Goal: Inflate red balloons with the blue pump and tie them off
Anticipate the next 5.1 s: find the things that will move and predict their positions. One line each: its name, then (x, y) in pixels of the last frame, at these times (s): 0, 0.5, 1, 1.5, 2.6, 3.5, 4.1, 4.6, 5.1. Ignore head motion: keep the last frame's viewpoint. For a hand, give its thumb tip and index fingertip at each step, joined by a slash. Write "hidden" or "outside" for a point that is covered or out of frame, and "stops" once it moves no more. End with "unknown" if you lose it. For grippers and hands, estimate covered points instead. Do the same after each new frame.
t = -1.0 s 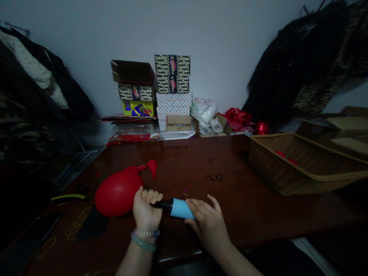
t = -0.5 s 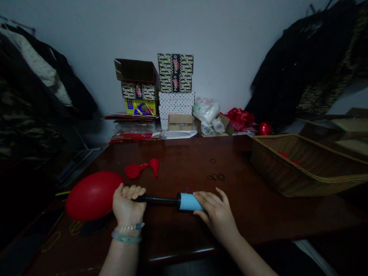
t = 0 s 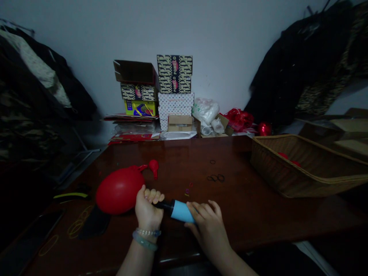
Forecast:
inflated red balloon: (119, 191) (91, 198) (111, 196) (98, 197) (97, 197) (94, 203) (106, 194) (89, 194) (104, 185)
blue and black hand pump: (174, 209) (181, 204) (178, 205) (178, 206) (180, 205) (180, 204) (175, 207) (180, 208) (178, 208)
left hand: (149, 185)/(145, 199) (129, 186)/(123, 201) (143, 186)/(138, 200) (135, 186)/(130, 200) (132, 186)/(126, 200) (130, 188)/(126, 201) (142, 183)/(141, 201) (129, 183)/(125, 199) (138, 181)/(135, 199)
right hand: (188, 219)/(186, 203) (196, 212)/(194, 195) (194, 214)/(190, 199) (193, 215)/(190, 198) (195, 214)/(192, 197) (195, 211)/(193, 196) (190, 218)/(188, 201) (195, 218)/(193, 201) (194, 221)/(189, 200)

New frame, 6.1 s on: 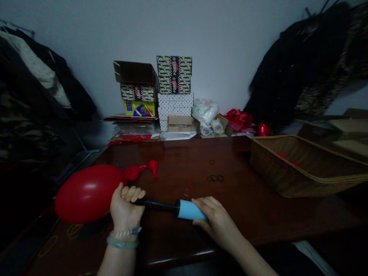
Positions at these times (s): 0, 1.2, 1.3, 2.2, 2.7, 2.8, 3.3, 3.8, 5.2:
inflated red balloon: (89, 194) (98, 194) (111, 190) (110, 190) (79, 200) (75, 201) (104, 195) (76, 201) (106, 189)
left hand: (127, 183)/(123, 199) (136, 184)/(133, 199) (145, 183)/(141, 199) (146, 183)/(143, 199) (123, 184)/(119, 200) (122, 184)/(119, 200) (148, 184)/(144, 201) (125, 185)/(121, 201) (148, 182)/(144, 199)

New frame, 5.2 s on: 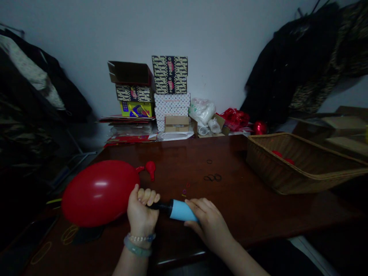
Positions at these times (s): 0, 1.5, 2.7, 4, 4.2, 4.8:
inflated red balloon: (99, 193) (73, 202) (94, 195) (92, 197) (76, 205) (94, 192)
left hand: (143, 185)/(139, 202) (124, 186)/(121, 203) (138, 185)/(134, 202) (136, 186)/(133, 203) (126, 186)/(123, 203) (144, 186)/(139, 203)

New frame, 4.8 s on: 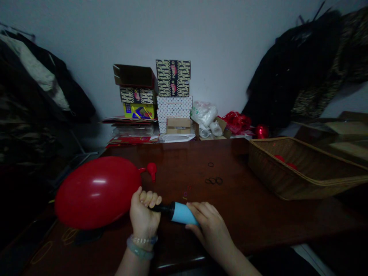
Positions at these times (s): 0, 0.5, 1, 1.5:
inflated red balloon: (97, 192) (67, 206) (95, 197) (77, 200)
left hand: (146, 188)/(141, 205) (122, 189)/(118, 205) (144, 187)/(141, 204) (127, 188)/(123, 205)
right hand: (189, 226)/(186, 206) (194, 220)/(190, 201) (189, 225)/(187, 205) (195, 220)/(192, 202)

